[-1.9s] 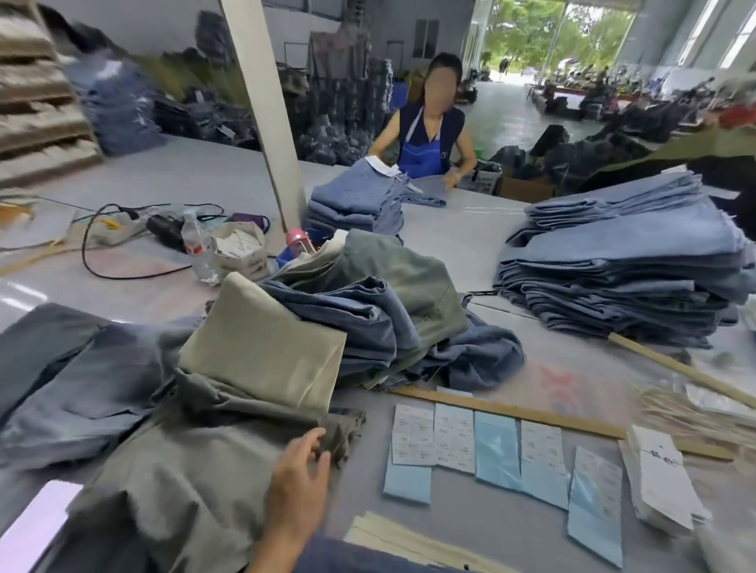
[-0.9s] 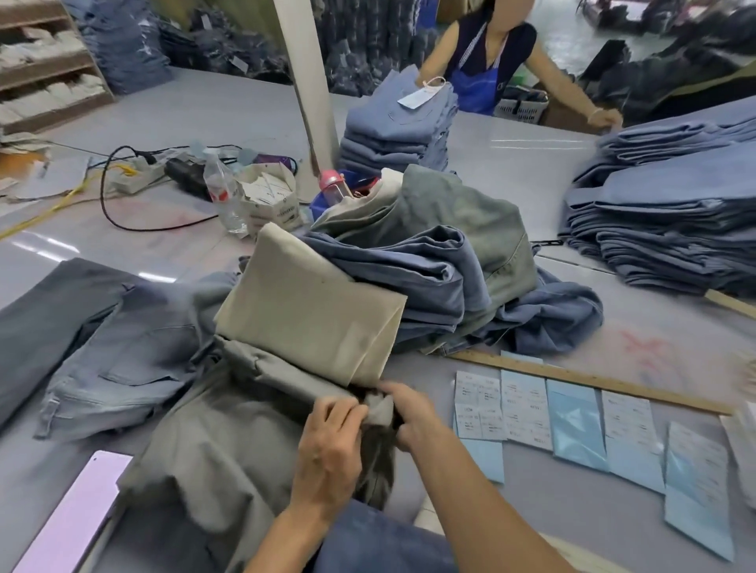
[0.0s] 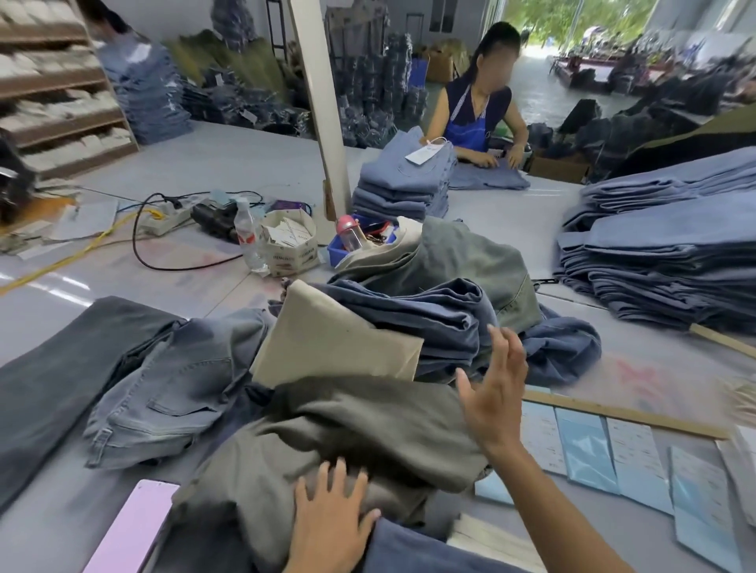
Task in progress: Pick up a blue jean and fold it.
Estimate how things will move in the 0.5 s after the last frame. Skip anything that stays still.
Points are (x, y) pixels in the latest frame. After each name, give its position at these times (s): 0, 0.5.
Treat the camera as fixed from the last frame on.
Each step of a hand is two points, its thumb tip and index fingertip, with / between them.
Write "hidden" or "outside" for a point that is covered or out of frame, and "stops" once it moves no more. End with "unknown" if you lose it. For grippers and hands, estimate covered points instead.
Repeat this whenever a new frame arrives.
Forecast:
olive-grey trousers: (325, 455) (275, 471)
blue jeans with camouflage pocket flap: (413, 307) (392, 349)
blue jeans with camouflage pocket flap: (431, 343) (357, 350)
left hand: (378, 503)/(362, 464) (397, 356)/(396, 378)
right hand: (458, 372)/(486, 331) (383, 424)/(385, 413)

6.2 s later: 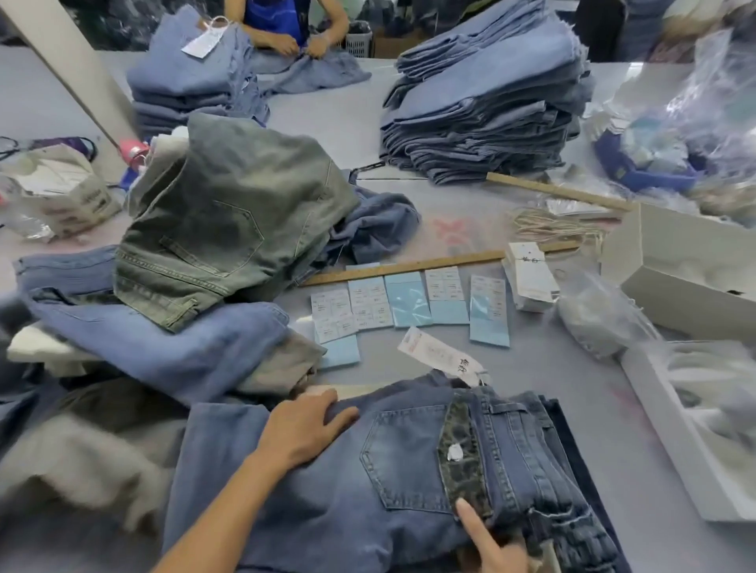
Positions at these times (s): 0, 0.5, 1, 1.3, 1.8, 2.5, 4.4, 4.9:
blue jeans with camouflage pocket flap: (378, 479) (381, 478) (395, 476) (405, 458) (425, 440) stops
white hang tag: (442, 357) (442, 357) (442, 357) (466, 362) (473, 321) (455, 376) hidden (443, 405)
left hand: (358, 406)/(334, 412) (233, 450)/(212, 413) (208, 483)/(219, 440) (401, 407)/(401, 389) (459, 346)/(444, 325) (424, 384)/(430, 376) unknown

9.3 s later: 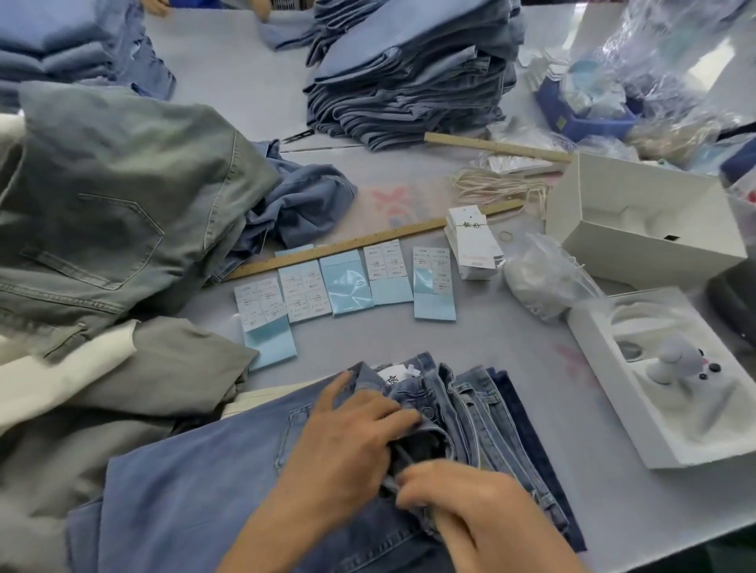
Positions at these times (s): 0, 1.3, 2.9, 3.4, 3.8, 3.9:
blue jeans with camouflage pocket flap: (307, 484) (312, 477) (307, 463) stops
left hand: (378, 440)/(419, 421) (358, 437)/(358, 436) (341, 486)/(331, 431) unknown
right hand: (422, 496)/(393, 496) (427, 400)/(418, 408) (397, 382)/(403, 340) unknown

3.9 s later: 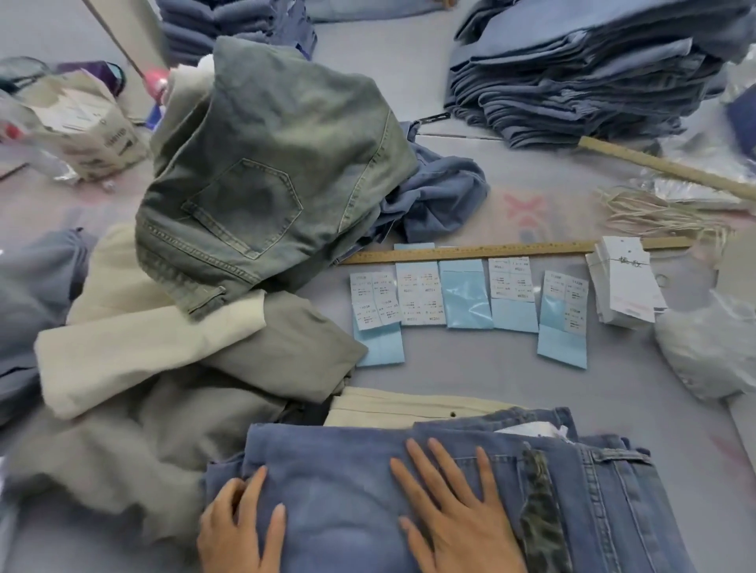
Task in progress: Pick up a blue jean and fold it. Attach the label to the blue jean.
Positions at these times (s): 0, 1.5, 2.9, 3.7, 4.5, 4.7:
blue jeans with camouflage pocket flap: (425, 502) (353, 415) stops
blue sticker backing sheet: (377, 315) (375, 323) stops
small white label sticker: hidden (387, 308) (388, 324) (386, 324) (398, 303) (415, 255)
left hand: (301, 507)/(259, 480) (365, 317)/(366, 301) (379, 308)/(379, 302) (363, 304)/(370, 298) (357, 304)/(365, 300) (354, 305)/(363, 299)
right hand: (405, 508)/(399, 471) (386, 318)/(388, 299) (397, 310)/(395, 302) (397, 311)/(399, 311) (410, 296)/(409, 293) (433, 257)/(433, 258)

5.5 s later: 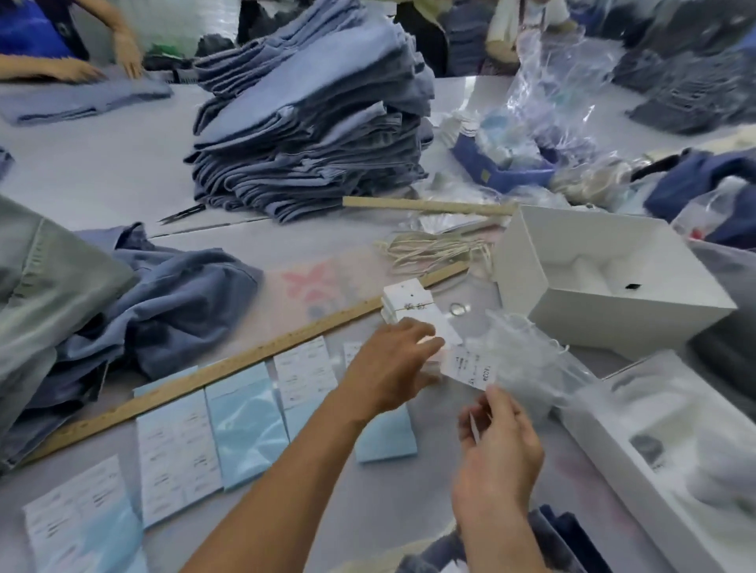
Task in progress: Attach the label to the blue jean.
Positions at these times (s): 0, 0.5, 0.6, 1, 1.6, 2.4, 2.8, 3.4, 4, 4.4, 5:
small white label sticker: (469, 367) (475, 362) (475, 364) (464, 369) (455, 361) outside outside outside outside hidden hidden
white hang tag: (416, 307) (419, 313) (419, 315) (413, 295) (315, 498) outside outside outside outside outside hidden
small clear plastic bag of fasteners: (529, 360) (529, 360) (529, 360) (529, 360) (529, 360) (529, 360) (529, 360) (529, 360) (529, 360) (508, 365) (510, 368)
left hand: (434, 366)/(438, 342) (438, 346)/(437, 349) (438, 344)/(438, 345) (409, 289)/(409, 287) (276, 532)/(272, 521) outside outside outside outside (418, 529)/(409, 535) (518, 396)/(516, 392)
right hand: (487, 384)/(485, 386) (491, 382)/(489, 386) (490, 384)/(489, 387) (477, 387)/(477, 390) (472, 378)/(473, 380) outside outside outside outside (575, 373)/(554, 360) (572, 353)/(567, 359)

